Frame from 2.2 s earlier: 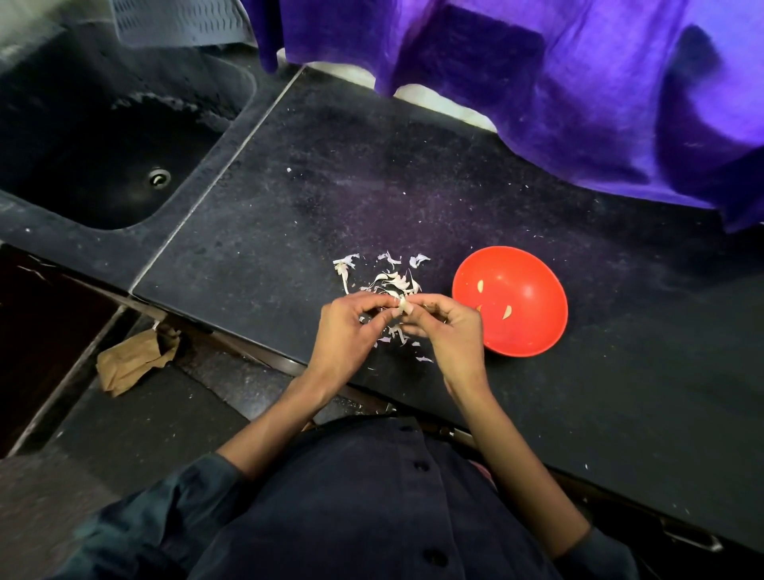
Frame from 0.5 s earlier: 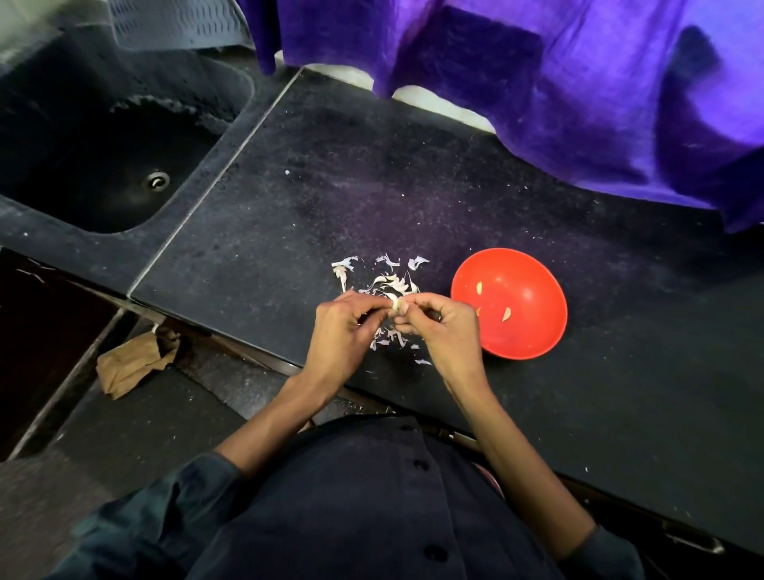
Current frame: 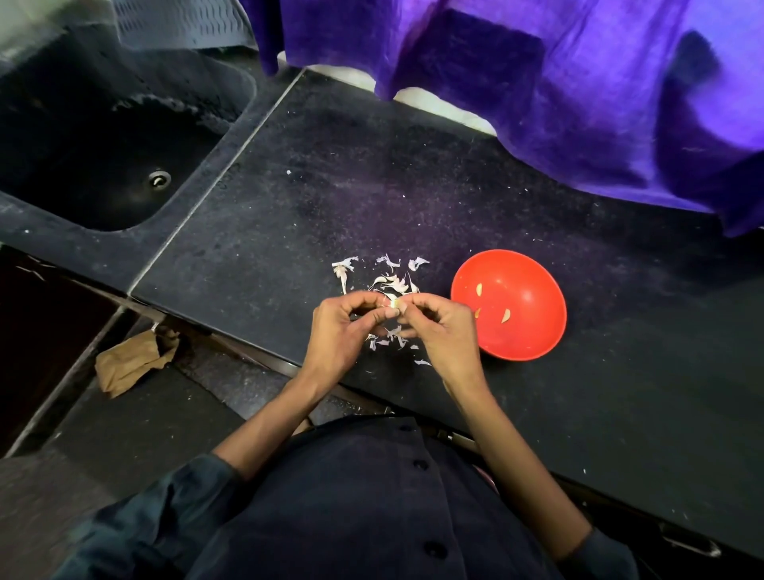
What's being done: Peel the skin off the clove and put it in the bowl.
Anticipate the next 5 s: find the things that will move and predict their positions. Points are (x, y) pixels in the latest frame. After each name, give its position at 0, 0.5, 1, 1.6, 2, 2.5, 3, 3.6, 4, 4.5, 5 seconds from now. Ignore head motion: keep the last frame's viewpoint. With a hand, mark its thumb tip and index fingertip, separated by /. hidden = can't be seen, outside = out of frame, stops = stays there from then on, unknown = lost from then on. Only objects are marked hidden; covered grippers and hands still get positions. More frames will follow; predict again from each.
left hand: (394, 309)/(395, 305) (388, 304)/(397, 304) (395, 304)/(401, 305) (387, 306)/(399, 305) (383, 300)/(396, 298) (392, 305)/(395, 295) (394, 306)/(396, 289) (389, 298)/(396, 297) (384, 295)/(393, 293) (375, 287)/(382, 284) (385, 294)/(390, 288)
right hand: (402, 304)/(393, 301) (403, 300)/(394, 296) (405, 300)/(397, 296) (400, 301)/(392, 299) (405, 297)/(397, 294) (411, 295)/(405, 282) (405, 297)/(398, 293) (406, 302)/(399, 299) (403, 300)/(396, 298) (406, 300)/(401, 300) (403, 301)/(395, 295)

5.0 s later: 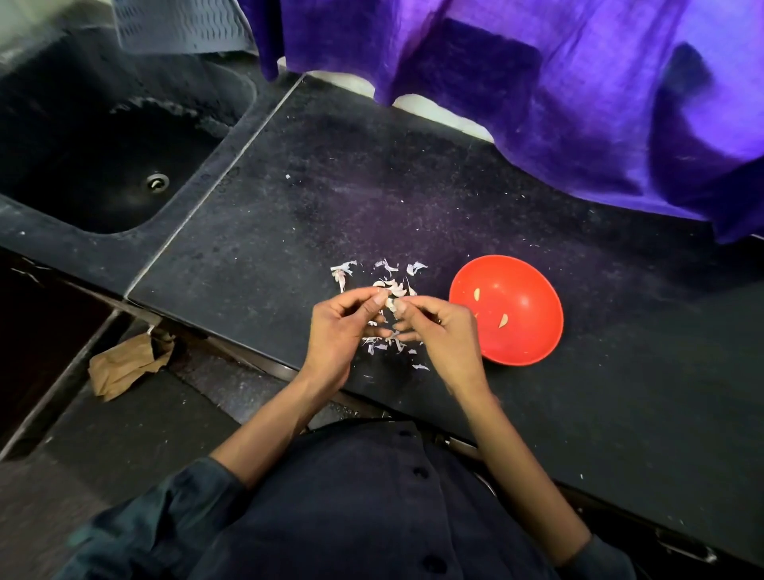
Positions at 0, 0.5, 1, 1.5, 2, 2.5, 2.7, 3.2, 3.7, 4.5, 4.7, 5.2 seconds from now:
small pale garlic clove: (392, 305) (391, 311) (391, 314) (390, 318) (391, 311) (390, 314) (393, 311) (396, 308) (407, 305) (407, 302) (406, 301) (413, 302)
left hand: (383, 298)/(388, 292) (385, 304)/(392, 293) (385, 304)/(391, 294) (383, 310)/(390, 304) (383, 307)/(389, 300) (387, 306)/(390, 307) (388, 304)/(394, 307) (389, 301)/(398, 305) (399, 306)/(404, 299) (400, 303)/(405, 304) (398, 298)/(403, 299) (399, 307)/(402, 284)
right hand: (402, 305)/(393, 300) (397, 316)/(387, 315) (397, 316)/(385, 315) (398, 323)/(386, 324) (412, 315)/(410, 310) (415, 309)/(405, 289) (404, 309)/(398, 294) (403, 310)/(399, 303) (416, 301)/(413, 300) (413, 301)/(409, 298) (413, 294)/(409, 290) (421, 297)/(416, 297)

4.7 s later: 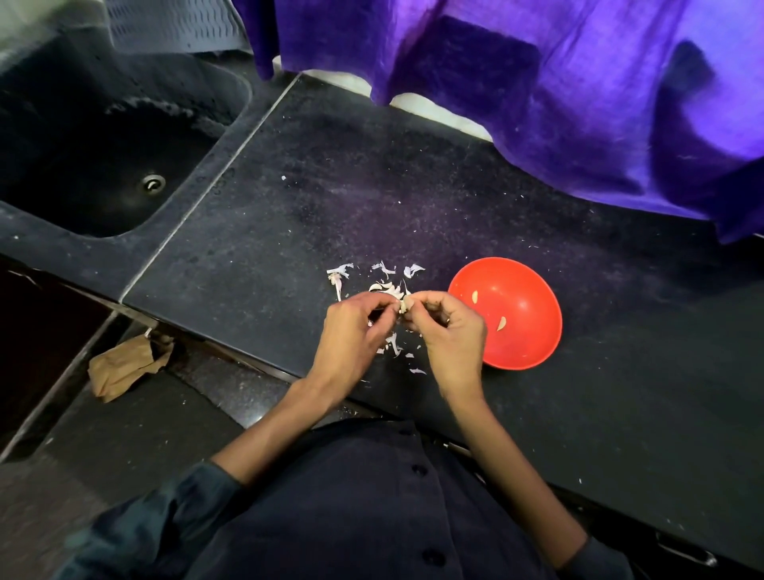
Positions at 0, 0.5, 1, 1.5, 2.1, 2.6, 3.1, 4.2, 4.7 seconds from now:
left hand: (393, 303)/(399, 304) (395, 312)/(398, 289) (406, 315)/(397, 278) (400, 307)/(375, 281) (395, 295)/(372, 284) (394, 298)/(375, 278) (372, 305)/(372, 289) (388, 299)/(363, 286) (384, 289)/(383, 285)
right hand: (408, 300)/(404, 295) (417, 302)/(412, 302) (409, 306)/(397, 298) (404, 314)/(391, 309) (407, 304)/(394, 298) (404, 312)/(400, 303) (400, 313)/(394, 308) (401, 305)/(404, 299) (417, 303)/(411, 295)

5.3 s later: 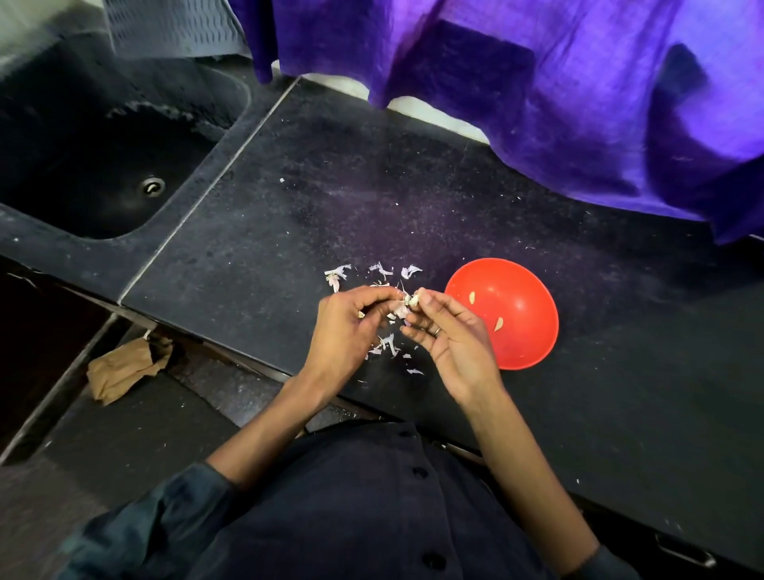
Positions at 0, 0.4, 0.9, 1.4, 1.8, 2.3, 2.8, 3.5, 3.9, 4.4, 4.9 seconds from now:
small pale garlic clove: (414, 299) (408, 301) (406, 299) (414, 298) (415, 304) (402, 307) (396, 311) (392, 307) (392, 315) (449, 312) (468, 309)
left hand: (397, 302)/(405, 293) (413, 310)/(410, 302) (405, 302)/(409, 297) (389, 294)/(397, 298) (399, 305)/(389, 309) (382, 302)/(388, 287) (399, 305)/(392, 284) (387, 296)/(374, 281) (391, 306)/(386, 288) (424, 310)/(430, 303) (391, 310)/(387, 281)
right hand: (422, 301)/(414, 296) (417, 297)/(409, 296) (414, 298)/(410, 295) (419, 296)/(410, 293) (422, 302)/(410, 296) (408, 310)/(401, 306) (398, 314)/(395, 320) (400, 310)/(395, 309) (394, 320)/(400, 297) (454, 314)/(456, 308) (473, 315)/(472, 300)

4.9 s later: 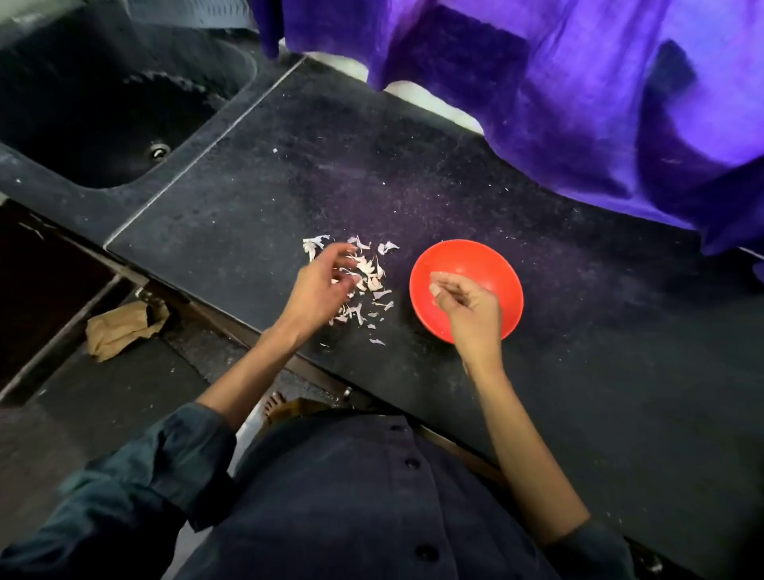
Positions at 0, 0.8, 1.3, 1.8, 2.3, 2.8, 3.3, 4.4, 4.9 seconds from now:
small pale garlic clove: (433, 285) (478, 316) stops
small pale garlic clove: hidden hidden (368, 282) (363, 278) (353, 281) (355, 282) (355, 278) (366, 268) (360, 267)
left hand: (356, 277)/(356, 249) (326, 293)/(327, 270) (320, 288)/(325, 268) (350, 277)/(350, 265) (344, 277)/(336, 254) (346, 278)/(336, 251) (344, 272)/(324, 256) (348, 266)/(334, 256) (353, 268)/(346, 226)
right hand: (434, 287)/(432, 272) (383, 287)/(373, 291) (372, 285)/(373, 290) (362, 282)/(361, 279) (357, 286)/(353, 277) (354, 288)/(352, 273) (354, 281)/(352, 273) (369, 265)/(368, 268) (367, 270)/(363, 268)

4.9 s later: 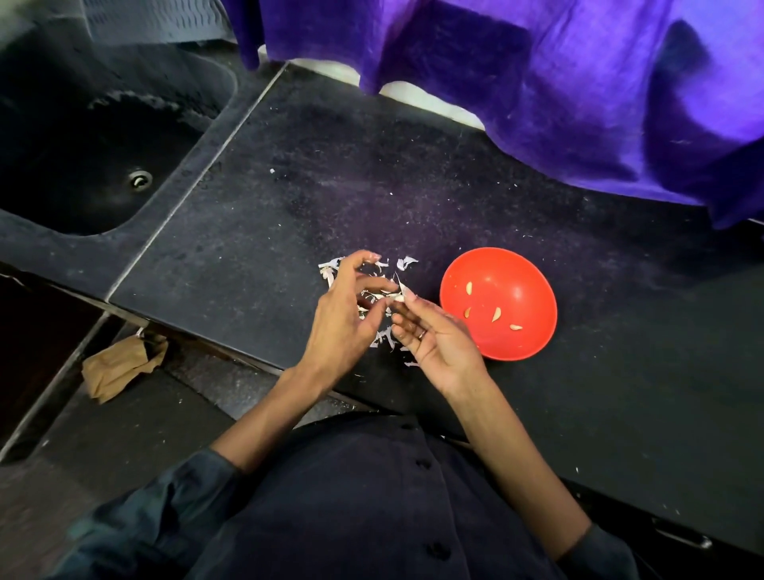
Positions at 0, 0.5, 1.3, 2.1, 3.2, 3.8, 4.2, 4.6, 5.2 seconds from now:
small pale garlic clove: (396, 297) (399, 304) (397, 302) (391, 299) (387, 306) (385, 307) (385, 306) (384, 304) (388, 300)
left hand: (389, 298)/(378, 256) (395, 308)/(382, 257) (390, 306)/(372, 288) (375, 290)/(353, 279) (387, 294)/(379, 269) (391, 289)/(363, 259) (379, 290)/(354, 280) stops
right hand: (403, 298)/(397, 296) (404, 302)/(397, 300) (401, 302)/(398, 299) (396, 298)/(385, 297) (393, 302)/(383, 293) (389, 310)/(382, 299) (386, 312)/(385, 300) (385, 312)/(383, 299) (389, 304)/(386, 289)

